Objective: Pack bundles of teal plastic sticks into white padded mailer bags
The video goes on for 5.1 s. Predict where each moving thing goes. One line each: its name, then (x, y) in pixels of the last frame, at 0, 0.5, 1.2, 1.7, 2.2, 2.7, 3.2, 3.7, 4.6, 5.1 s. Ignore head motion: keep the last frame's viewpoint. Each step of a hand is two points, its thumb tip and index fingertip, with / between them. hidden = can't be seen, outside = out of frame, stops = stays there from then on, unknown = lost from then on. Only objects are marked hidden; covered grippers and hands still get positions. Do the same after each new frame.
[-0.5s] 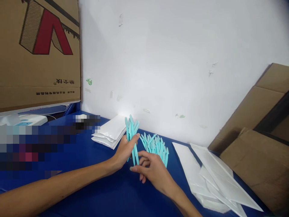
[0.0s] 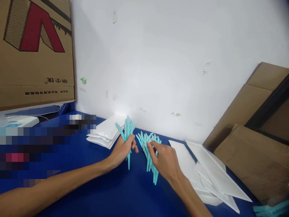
bundle of teal plastic sticks: (128, 137) (139, 145) (135, 139) (138, 145) (134, 142) (133, 141) (141, 143) (133, 131) (135, 136) (138, 132)
white padded mailer bag: (216, 170) (216, 170) (216, 170) (216, 170) (218, 171) (214, 160) (168, 143) (166, 141) (165, 143) (152, 147)
left hand: (135, 135)/(133, 147) (145, 148)/(140, 154) (144, 142)/(140, 149) (147, 149)/(144, 156) (145, 140)/(134, 153) (147, 145)/(132, 150) (132, 145)/(134, 146) (130, 137)/(127, 124) (135, 134)/(128, 135) (135, 134)/(132, 129)
right hand: (149, 144)/(150, 152) (157, 140)/(155, 131) (145, 150)/(147, 130) (144, 151)/(144, 131) (191, 138)/(199, 135) (191, 146)/(202, 139) (166, 145)/(157, 131) (164, 147)/(157, 129) (162, 149)/(153, 132) (152, 155)/(141, 141)

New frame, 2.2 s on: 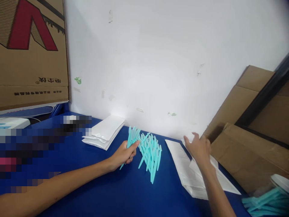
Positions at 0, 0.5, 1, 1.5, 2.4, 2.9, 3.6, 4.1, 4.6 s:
bundle of teal plastic sticks: (131, 142) (130, 142) (138, 143) (130, 132) (132, 137) (135, 132) (138, 126) hidden hidden
white padded mailer bag: (211, 168) (208, 157) (165, 142) (163, 141) (161, 143) (149, 147) (157, 136) (150, 136) (136, 150)
left hand: (142, 140)/(131, 154) (144, 145)/(129, 151) (129, 145)/(131, 147) (127, 138)/(124, 124) (132, 135)/(125, 136) (132, 134)/(129, 130) (130, 156)/(137, 149) (144, 155)/(144, 134) (130, 135)/(132, 135)
right hand: (186, 137)/(193, 134) (187, 144)/(197, 137) (162, 144)/(154, 131) (160, 147)/(153, 129) (159, 148)/(150, 133) (149, 154)/(138, 141) (159, 141)/(155, 127) (158, 142)/(153, 128) (150, 156)/(156, 133)

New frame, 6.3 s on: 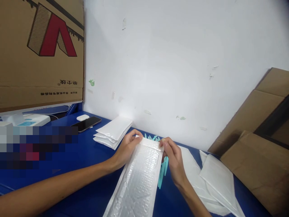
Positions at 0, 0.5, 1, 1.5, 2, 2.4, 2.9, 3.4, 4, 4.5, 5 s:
white padded mailer bag: (139, 180) (129, 182) (124, 171) (121, 161) (124, 169) (123, 167) (128, 159) (140, 147) stops
white padded mailer bag: (193, 172) (193, 172) (193, 172) (193, 172) (193, 172) (193, 172) (193, 172) (193, 172) (193, 174) (194, 172) (179, 151)
left hand: (142, 136)/(142, 140) (150, 152)/(150, 152) unknown
right hand: (164, 142)/(161, 149) (154, 148)/(151, 147) (152, 136)/(146, 132) (133, 132)/(129, 133) (135, 136)/(131, 133) (141, 139)/(137, 136) (150, 144)/(145, 138) (170, 136)/(166, 135) (177, 147)/(186, 149) (184, 145)/(191, 142) (190, 131)/(186, 131)

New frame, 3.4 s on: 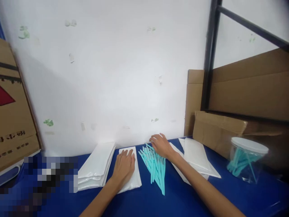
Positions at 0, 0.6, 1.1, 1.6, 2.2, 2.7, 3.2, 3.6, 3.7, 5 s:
white padded mailer bag: (183, 163) (180, 163) (180, 161) (162, 151) (135, 143) (124, 141) (117, 142) (134, 166) (135, 168) (121, 207)
left hand: (134, 155)/(134, 151) (142, 176)/(144, 166) (142, 177)/(144, 166) (142, 170)/(144, 157) (134, 158)/(121, 145) (127, 151)/(100, 137) (113, 143)/(98, 135) (118, 143)/(112, 147) (119, 143)/(113, 149) (134, 163)/(140, 170)
right hand: (153, 141)/(150, 142) (162, 147)/(170, 144) (166, 142)/(170, 137) (164, 130)/(162, 131) (150, 137)/(151, 132) (150, 144)/(151, 146) (143, 151)/(140, 156) (150, 136)/(143, 149) (148, 138)/(142, 151) (157, 152)/(170, 161)

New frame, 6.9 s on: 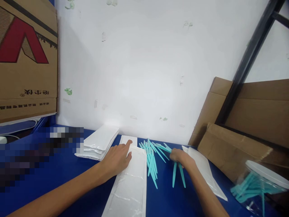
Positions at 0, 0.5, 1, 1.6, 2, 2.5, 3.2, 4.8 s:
bundle of teal plastic sticks: (175, 162) (172, 143) (137, 159) (134, 156) (134, 153) (154, 147) (158, 142) (142, 147)
left hand: (130, 151)/(131, 142) (135, 146)/(135, 140) (136, 136)/(136, 138) (126, 126)/(126, 135) (120, 119)/(120, 131) (126, 124)/(122, 139) (138, 143)/(133, 154) (132, 140)/(132, 141)
right hand: (171, 156)/(172, 158) (172, 139)/(169, 141) (137, 164)/(135, 164) (135, 168)/(127, 160) (142, 165)/(138, 166) (150, 136)/(148, 137) (154, 133)/(151, 127) (139, 146)/(134, 142)

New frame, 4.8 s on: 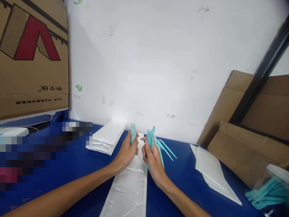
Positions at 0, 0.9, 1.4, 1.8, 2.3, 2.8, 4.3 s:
bundle of teal plastic sticks: (149, 143) (131, 133) (137, 139) (140, 144) (135, 139) (136, 140) (141, 147)
left hand: (139, 136)/(139, 137) (135, 127)/(134, 137) (145, 138)/(143, 137) (144, 139)/(145, 140) (142, 136)/(143, 141) (146, 136)/(139, 147) (146, 141)/(147, 152)
right hand: (147, 142)/(142, 138) (145, 141)/(138, 140) (144, 143)/(135, 143) (142, 145)/(136, 145) (145, 144)/(134, 143) (147, 140)/(138, 147) (146, 140)/(145, 144)

